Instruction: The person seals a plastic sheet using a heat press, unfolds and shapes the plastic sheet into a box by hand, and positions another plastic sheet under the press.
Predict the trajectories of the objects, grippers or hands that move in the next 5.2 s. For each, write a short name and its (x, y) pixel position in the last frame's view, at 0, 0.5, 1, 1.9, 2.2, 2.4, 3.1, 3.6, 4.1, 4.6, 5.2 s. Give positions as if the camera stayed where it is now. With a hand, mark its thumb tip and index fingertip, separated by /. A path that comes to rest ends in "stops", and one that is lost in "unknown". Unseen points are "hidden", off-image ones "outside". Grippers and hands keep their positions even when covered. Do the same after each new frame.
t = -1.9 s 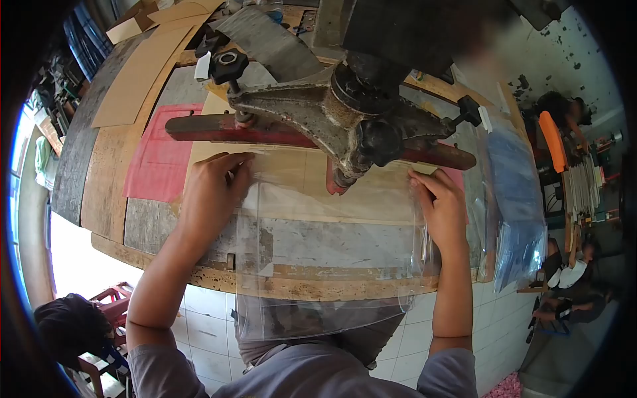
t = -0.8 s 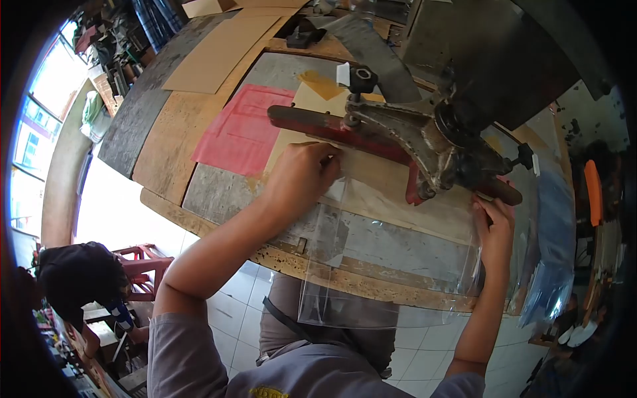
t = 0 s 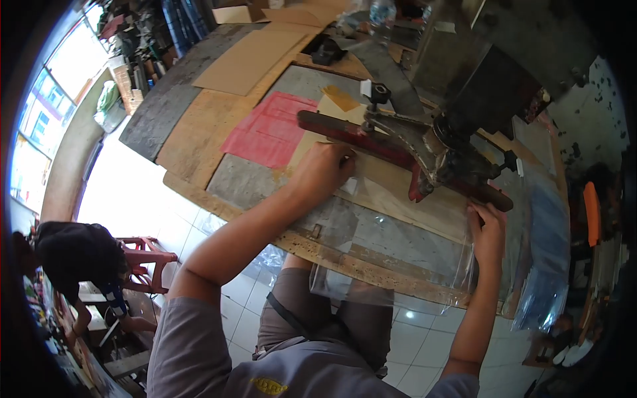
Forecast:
left hand: (349, 162)/(351, 158) (343, 179)/(346, 164) (276, 257)/(262, 233) (295, 227)/(275, 224) (291, 229)/(270, 226) (294, 229)/(268, 226) stops
right hand: (472, 210)/(472, 201) (475, 214)/(476, 207) (479, 299)/(490, 284) (452, 310)/(479, 304) (452, 309)/(478, 302) (451, 308)/(477, 302) (440, 291)/(475, 303) (438, 283)/(475, 303) stops

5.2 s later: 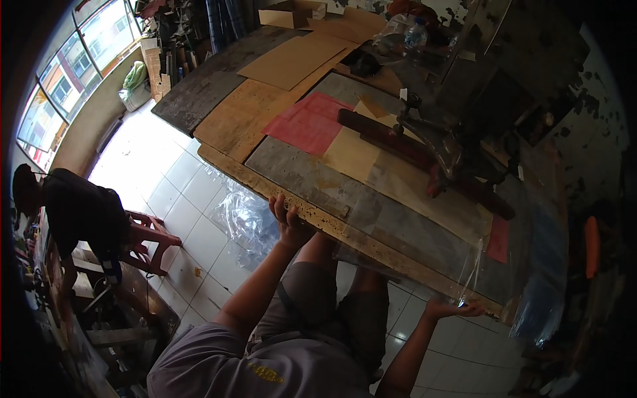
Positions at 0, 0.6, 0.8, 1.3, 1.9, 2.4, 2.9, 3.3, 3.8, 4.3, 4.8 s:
clear plastic sheet: (409, 232) (409, 232) (409, 232) (409, 232) (409, 232) (409, 232) (409, 232) (409, 232) (418, 233) (420, 228) (407, 251)
left hand: (321, 213)/(294, 205) (322, 213)/(294, 205) (321, 214)/(295, 206) (318, 214)/(294, 205) (323, 215)/(294, 205) (318, 214)/(294, 205) (309, 219)/(295, 203) (337, 192)/(344, 173) (376, 179)/(385, 164) (375, 181)/(380, 165) (367, 207)/(372, 185)
right hand: (442, 282)/(477, 304) (444, 282)/(477, 304) (444, 283)/(476, 304) (444, 284)/(477, 303) (443, 283)/(477, 303) (446, 284)/(477, 303) (454, 305)/(476, 301) (507, 258)/(504, 242) (483, 221)/(477, 210) (487, 221)/(488, 218) (479, 255)/(478, 253)

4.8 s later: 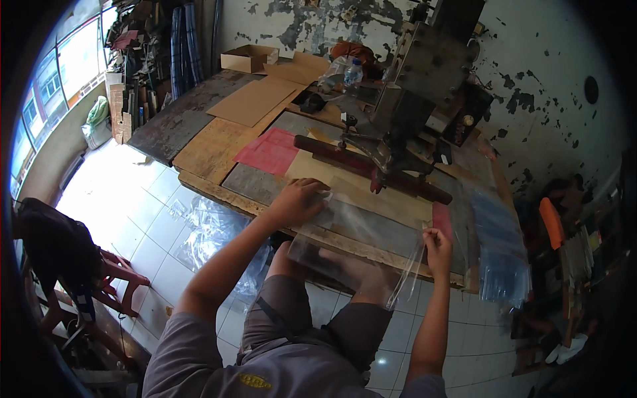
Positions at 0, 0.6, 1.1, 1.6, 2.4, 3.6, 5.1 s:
clear plastic sheet: (363, 244) (371, 248) (367, 248) (362, 239) (358, 245) (350, 278) (346, 292)
left hand: (324, 205)/(326, 189) (323, 210)/(320, 204) (321, 205)/(318, 205) (321, 181)/(319, 181) (323, 186)/(321, 175) (338, 259)/(341, 249) (360, 258)/(358, 246)
right hand: (425, 233)/(424, 234) (436, 240)/(436, 237) (434, 241)/(435, 237) (431, 229)/(437, 214) (421, 232)/(430, 217) (396, 272)/(409, 266) (399, 265)/(406, 254)

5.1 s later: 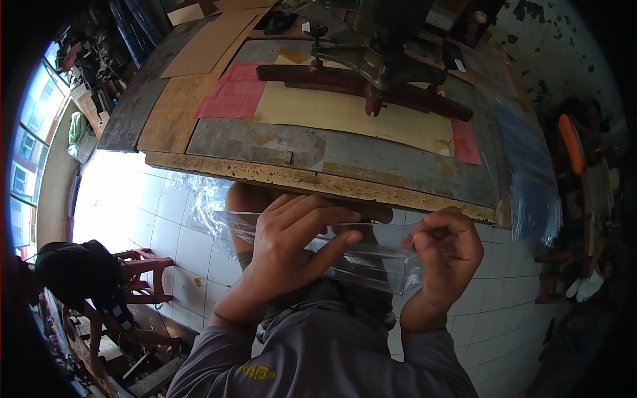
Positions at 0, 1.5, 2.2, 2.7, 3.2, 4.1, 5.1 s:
clear plastic sheet: (353, 254) (386, 251) (386, 257) (380, 262) (382, 260) (385, 260) (367, 181)
left hand: (355, 232)/(350, 216) (365, 228)/(375, 225) (364, 234)/(372, 229) (361, 238)/(359, 235) (367, 243)/(362, 235) (360, 242)/(343, 226) (301, 121)/(306, 124)
right hand: (415, 235)/(426, 219) (391, 255)/(390, 232) (391, 263)/(391, 244) (388, 265)/(387, 245) (394, 262)/(394, 245) (428, 249)/(429, 234) (451, 158)/(450, 150)

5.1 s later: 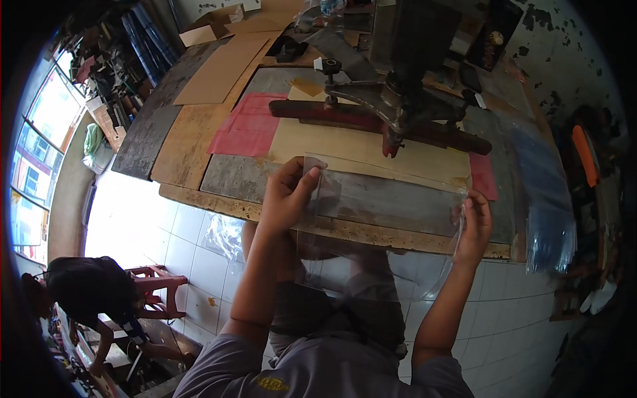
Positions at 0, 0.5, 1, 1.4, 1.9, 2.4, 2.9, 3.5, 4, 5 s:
clear plastic sheet: (383, 229) (377, 225) (381, 234) (388, 208) (349, 202) (374, 217) (431, 269) (402, 290) (394, 296) (403, 307)
left hand: (316, 168)/(321, 169) (311, 168)/(316, 176) (322, 174)/(323, 175) (247, 205)/(261, 192) (248, 276)/(259, 252) (295, 345)/(284, 322) (371, 386)/(376, 372) (353, 303)/(340, 207) (354, 312)/(338, 228) (363, 333)/(349, 241)
right hand: (468, 201)/(467, 191) (471, 200)/(470, 192) (472, 200)/(470, 191) (386, 382)/(385, 364) (341, 321)/(346, 304) (380, 307)/(408, 281) (463, 332)/(486, 252) (352, 304)/(356, 275) (349, 279)/(353, 256) (404, 321)/(352, 266)

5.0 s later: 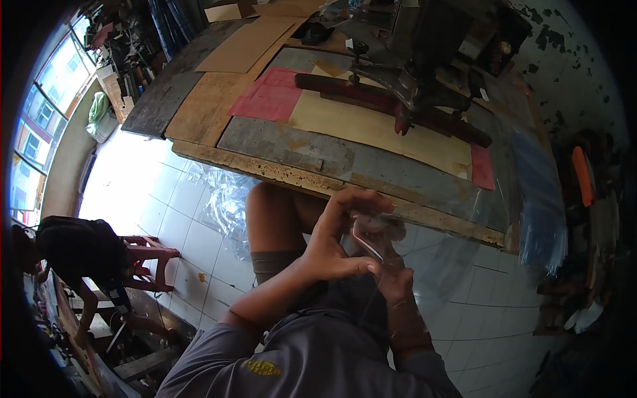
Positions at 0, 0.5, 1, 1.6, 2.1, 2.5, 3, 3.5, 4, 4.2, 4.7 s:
clear plastic sheet: (413, 257) (407, 253) (407, 259) (410, 266) (398, 265) (394, 265) (400, 266) (400, 267) (395, 260) (392, 258) (386, 271)
left hand: (376, 277)/(368, 188) (384, 290)/(363, 175) (382, 286)/(372, 190) (380, 285)/(388, 249) (344, 282)/(352, 195) (350, 274)/(360, 209) (361, 289)/(370, 229) (368, 306)/(378, 250) (357, 264)/(346, 253) (341, 256)/(330, 250) (354, 291)/(361, 215)
right hand: (414, 272)/(363, 221) (439, 266)/(375, 221) (416, 273)/(371, 217) (356, 283)/(375, 222) (341, 297)/(359, 237) (338, 288)/(353, 237) (385, 273)/(369, 229) (365, 283)/(342, 255) (361, 275)/(367, 245) (388, 267)/(427, 217) (359, 292)/(367, 255)

